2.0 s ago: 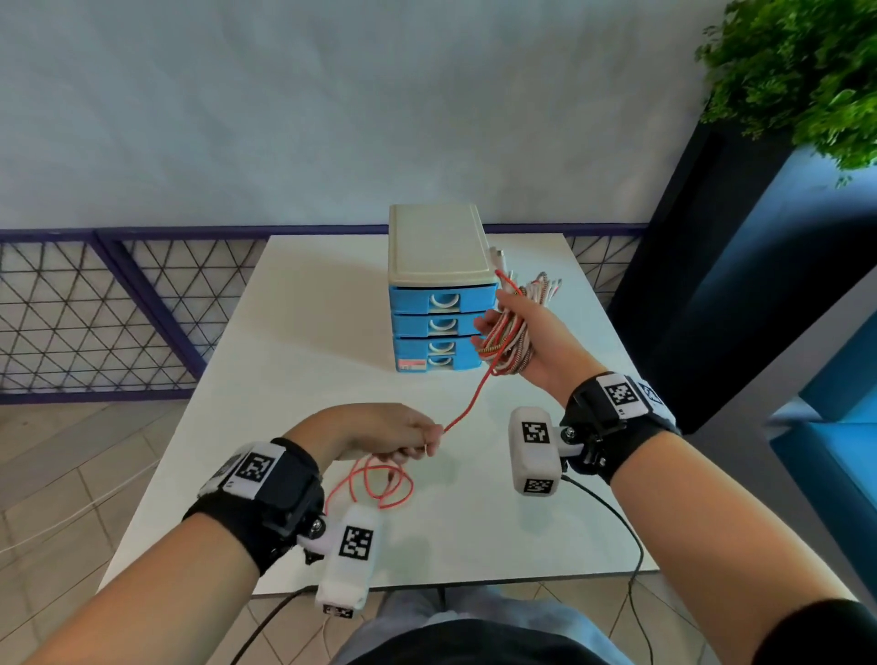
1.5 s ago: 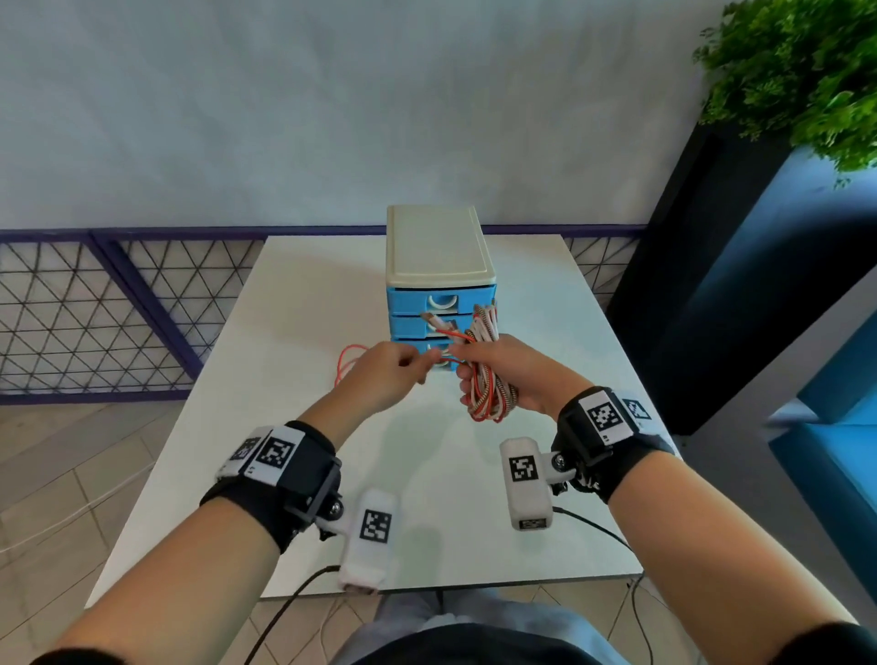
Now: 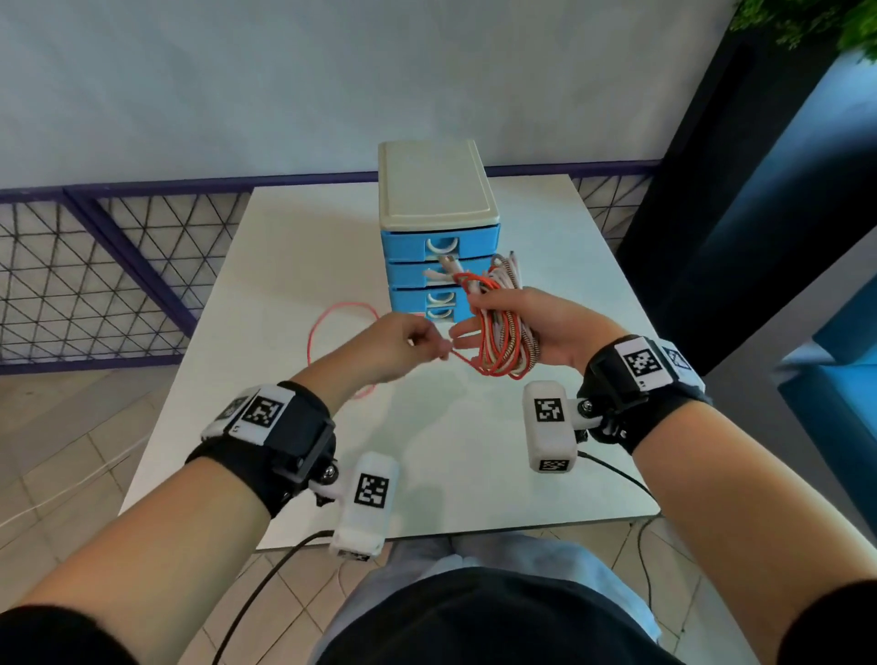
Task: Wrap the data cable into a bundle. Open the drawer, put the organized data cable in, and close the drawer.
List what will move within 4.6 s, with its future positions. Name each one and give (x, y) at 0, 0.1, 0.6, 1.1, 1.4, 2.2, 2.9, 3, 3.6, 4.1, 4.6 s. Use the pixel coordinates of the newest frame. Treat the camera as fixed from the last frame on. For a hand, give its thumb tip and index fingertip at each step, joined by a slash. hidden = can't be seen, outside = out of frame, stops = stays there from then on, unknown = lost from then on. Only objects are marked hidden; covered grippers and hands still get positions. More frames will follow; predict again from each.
bundle of orange and white data cables: (499, 326) (494, 342) (504, 339) (477, 334) (515, 307) (501, 336) (536, 299) (552, 290) (483, 354) (482, 335) (476, 369)
left hand: (449, 342)/(444, 357) (458, 333)/(450, 343) (405, 338)/(415, 348) (453, 343)/(450, 369) (435, 393)/(427, 412) (424, 323)/(436, 331) (439, 355)/(432, 381) (434, 381)/(426, 406) (432, 318)/(446, 332) (422, 332)/(437, 321) (445, 332)/(453, 317)
right hand: (465, 303)/(461, 314) (454, 325)/(446, 335) (466, 312)/(481, 331) (454, 321)/(458, 329) (493, 289)/(489, 284) (463, 301)/(476, 327) (513, 285)/(515, 289) (530, 273)/(530, 277) (447, 335)/(444, 347) (454, 327)/(452, 335) (431, 369)/(427, 378)

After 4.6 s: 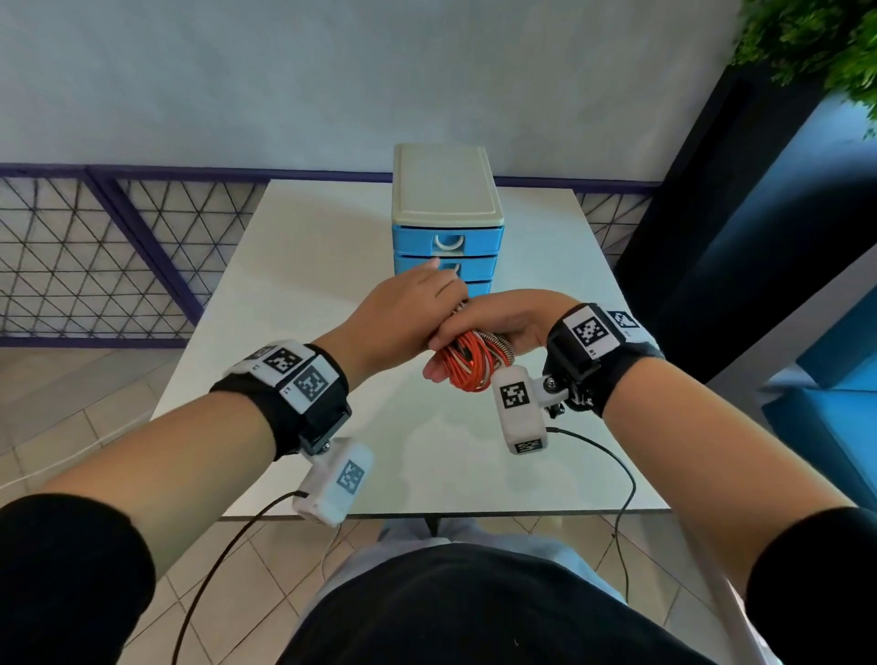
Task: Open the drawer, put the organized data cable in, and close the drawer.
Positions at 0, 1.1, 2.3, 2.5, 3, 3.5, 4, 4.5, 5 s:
bundle of orange and white data cables: (473, 354) (447, 271) (467, 206) (455, 239) (442, 244) (452, 248) (441, 259) (436, 256) (434, 256)
blue plastic drawer with white handle: (448, 241) (449, 234) (454, 266) (447, 269) stops
left hand: (447, 318)/(455, 305) (422, 211)/(434, 212) (429, 288)/(437, 220) (415, 251)/(424, 215) (431, 249)/(435, 234) (450, 248)/(447, 217) (411, 252)/(432, 192) (405, 226)/(421, 201) (418, 222)/(404, 210)
right hand: (431, 350)/(427, 358) (466, 283)/(463, 262) (475, 239)/(500, 213) (475, 265)/(494, 241) (428, 268)/(462, 257) (448, 260)/(481, 224) (453, 277)/(452, 250) stops

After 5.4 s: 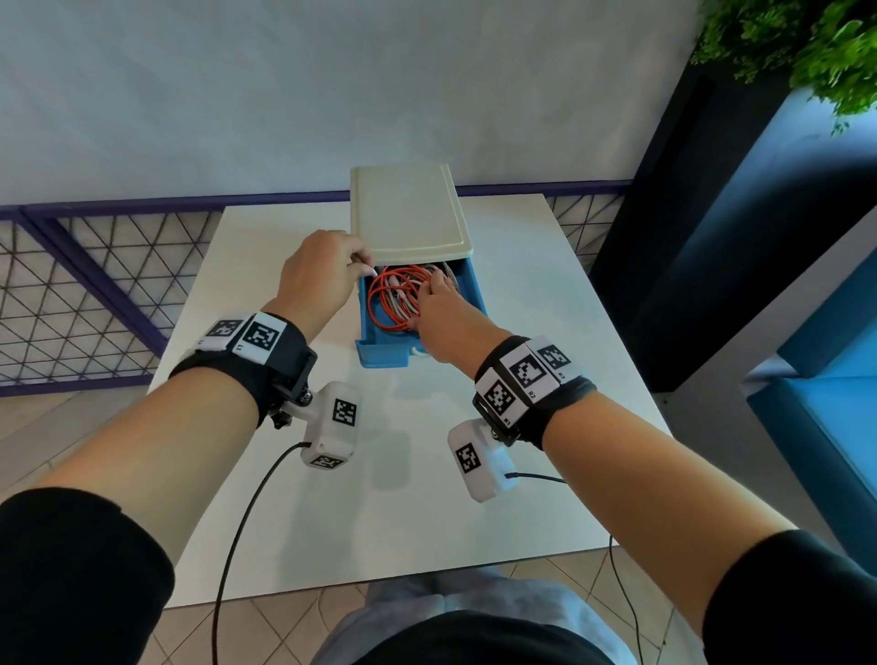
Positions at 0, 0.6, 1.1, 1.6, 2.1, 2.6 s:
blue plastic drawer with white handle: (412, 321) (412, 321) (412, 321) (413, 318) (400, 299) (407, 272)
left hand: (373, 267)/(370, 267) (363, 268)/(370, 274) (390, 271)/(376, 231) (401, 365)/(395, 242) (396, 327)/(387, 259) (379, 274)/(385, 257)
right hand: (420, 322)/(421, 291) (411, 319)/(421, 300) (410, 316)/(426, 299) (416, 354)/(409, 291) (408, 320)/(410, 268) (431, 258)/(419, 249)

